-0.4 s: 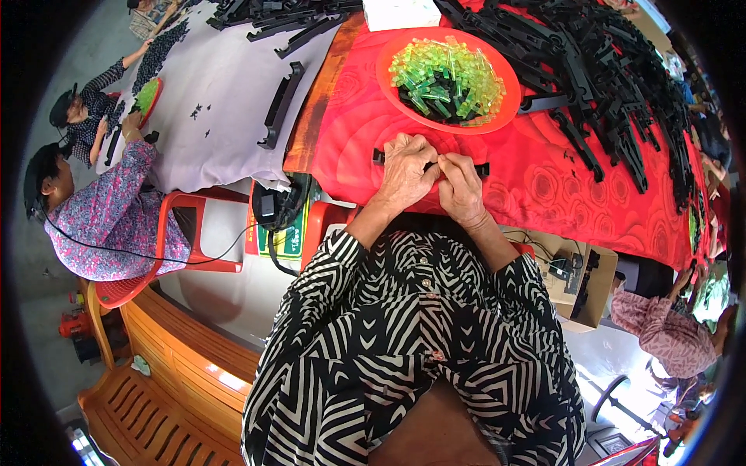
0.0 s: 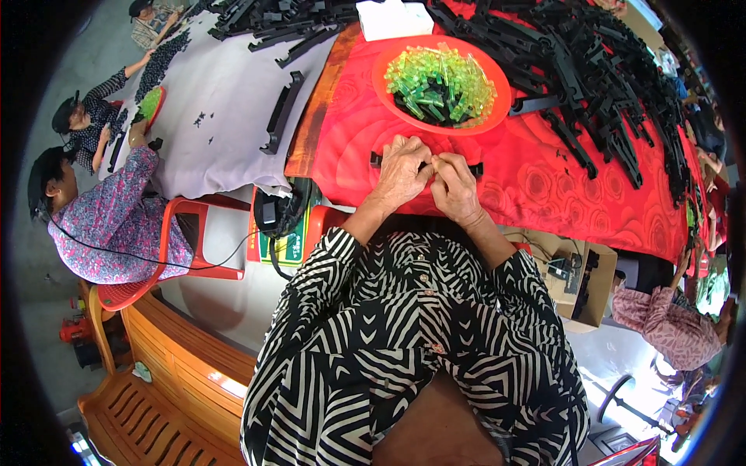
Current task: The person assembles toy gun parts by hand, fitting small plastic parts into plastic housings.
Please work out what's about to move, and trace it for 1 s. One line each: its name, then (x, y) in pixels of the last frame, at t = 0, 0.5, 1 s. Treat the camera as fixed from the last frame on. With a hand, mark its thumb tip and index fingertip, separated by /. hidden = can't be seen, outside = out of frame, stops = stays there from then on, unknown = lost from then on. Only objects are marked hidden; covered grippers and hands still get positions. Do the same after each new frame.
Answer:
small translucent green vial: hidden (460, 157) (545, 158)
left hand: (431, 168)/(426, 164) (410, 174)/(414, 154) (412, 168)/(416, 146)
right hand: (439, 175)/(435, 158) (471, 160)/(474, 150) (556, 165)/(561, 155)

